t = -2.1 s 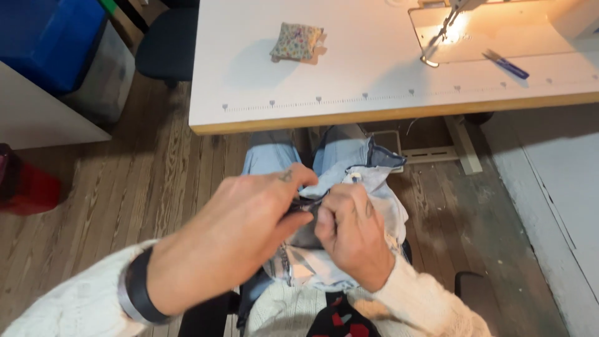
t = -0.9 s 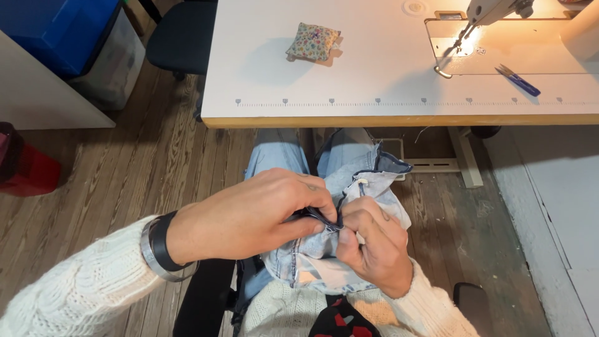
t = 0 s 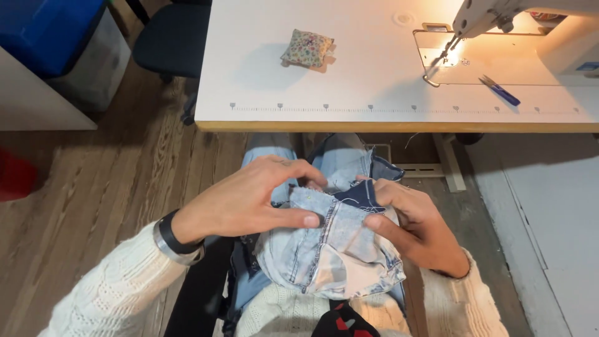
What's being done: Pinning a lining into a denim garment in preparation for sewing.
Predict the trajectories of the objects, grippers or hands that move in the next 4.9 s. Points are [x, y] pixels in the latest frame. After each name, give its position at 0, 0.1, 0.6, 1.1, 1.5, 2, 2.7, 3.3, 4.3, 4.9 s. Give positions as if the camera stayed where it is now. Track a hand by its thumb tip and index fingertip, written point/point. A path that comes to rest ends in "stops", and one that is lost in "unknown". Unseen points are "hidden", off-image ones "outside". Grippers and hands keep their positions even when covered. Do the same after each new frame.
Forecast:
light blue denim garment with dark lining: [335, 234] [333, 233] [339, 227] [335, 219] [338, 221] [358, 225] [323, 203] [323, 216] [296, 225] [340, 235]
left hand: [316, 225]/[319, 187] [317, 222]/[312, 199] [316, 213]/[317, 208] [311, 214]/[312, 201] [316, 205]/[316, 178] [328, 202]/[329, 198] [246, 175]/[245, 172] [201, 254]/[218, 207] [270, 199]/[267, 186] [306, 206]/[305, 191]
right hand: [367, 221]/[366, 215] [372, 221]/[362, 209] [378, 238]/[378, 198] [366, 222]/[401, 215] [371, 207]/[402, 194] [384, 234]/[387, 207] [332, 207]/[329, 183] [364, 252]/[350, 241] [337, 202]/[337, 202] [371, 227]/[380, 223]

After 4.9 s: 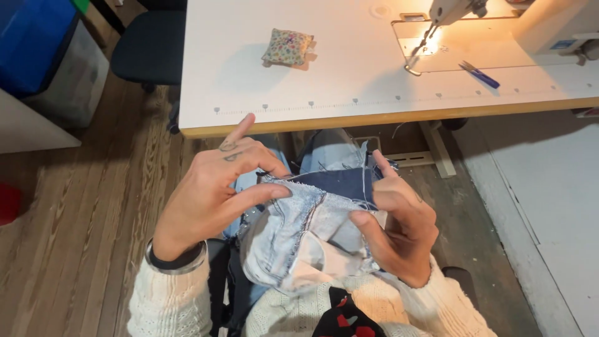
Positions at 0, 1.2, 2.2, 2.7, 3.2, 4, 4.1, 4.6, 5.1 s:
light blue denim garment with dark lining: [323, 225] [321, 232] [298, 208] [307, 207] [312, 221] [317, 227] [316, 227] [317, 230] [320, 224]
small sewing pin: hidden hidden hidden hidden [336, 210] [311, 198] [313, 196] [317, 194] [321, 190]
left hand: [287, 199]/[285, 185] [322, 219]/[312, 213] [296, 183]/[287, 184] [295, 180]/[289, 184] [303, 197]/[287, 209] [301, 201]/[290, 205] [301, 203]/[293, 201] [293, 215]/[286, 211] [299, 211]/[292, 209]
right hand: [353, 215]/[361, 210] [351, 208]/[344, 202] [293, 37]/[293, 34] [373, 142]/[373, 145] [322, 211]/[339, 226] [311, 200]/[315, 201] [310, 200]/[315, 198] [317, 200]/[321, 199] [323, 201]/[323, 199]

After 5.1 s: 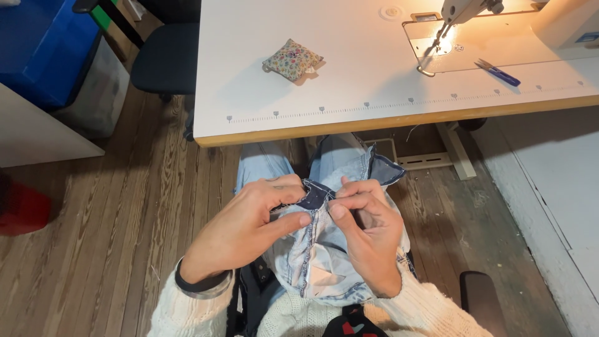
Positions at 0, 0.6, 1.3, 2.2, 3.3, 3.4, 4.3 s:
light blue denim garment with dark lining: [328, 234] [337, 242] [326, 239] [315, 216] [350, 238] [335, 232] [326, 187]
left hand: [306, 222]/[299, 220] [303, 224]/[311, 218] [286, 216]/[305, 180] [210, 210]/[213, 206] [216, 204]/[215, 194] [224, 217]/[220, 205] [198, 167]/[202, 161]
right hand: [330, 210]/[330, 209] [370, 207]/[360, 165] [351, 231]/[355, 223] [383, 199]/[382, 192] [502, 241]/[478, 215] [458, 191]/[442, 170] [430, 138]/[433, 120]

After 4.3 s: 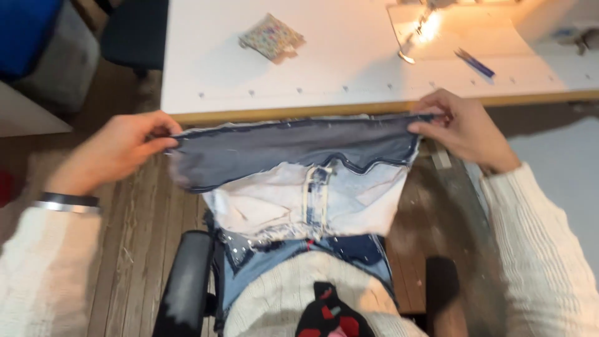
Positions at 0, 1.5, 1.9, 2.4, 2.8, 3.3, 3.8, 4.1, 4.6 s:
light blue denim garment with dark lining: [304, 173] [294, 172] [295, 174] [296, 173] [312, 175] [336, 191] [287, 200] [287, 199] [284, 192]
left hand: [169, 142]/[174, 137] [191, 167]/[192, 173] [186, 155]/[191, 154] [203, 161]/[201, 161] [178, 171]/[177, 173] [188, 201]/[190, 201] [222, 219]/[217, 217] [217, 232]/[211, 229] [218, 228]/[210, 222]
right hand: [414, 131]/[418, 112] [382, 143]/[382, 120] [388, 121]/[386, 112] [384, 125]/[386, 116] [436, 134]/[437, 129] [481, 179]/[479, 163] unknown

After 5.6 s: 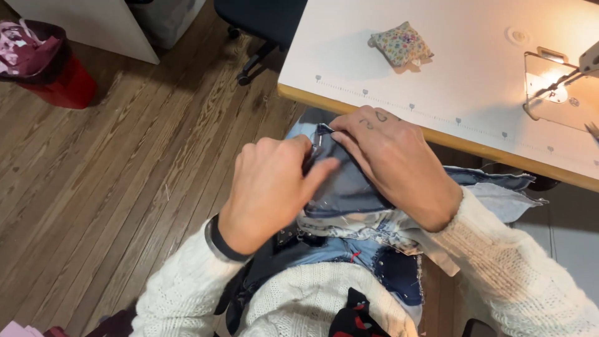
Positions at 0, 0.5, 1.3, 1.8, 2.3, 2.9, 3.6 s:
light blue denim garment with dark lining: [393, 201] [399, 208] [392, 201] [394, 202] [403, 213] [420, 230] [435, 239]
left hand: [335, 162]/[299, 164] [323, 173]/[301, 184] [307, 161]/[295, 160] [340, 169]/[343, 168] [362, 194]/[359, 183] [397, 214]/[405, 200] [403, 209]/[406, 199]
right hand: [339, 139]/[338, 127] [386, 177]/[374, 145] [374, 166]/[365, 158] [395, 173]/[388, 166] [394, 180]/[394, 175] [404, 205]/[408, 198] [422, 214]/[420, 197]

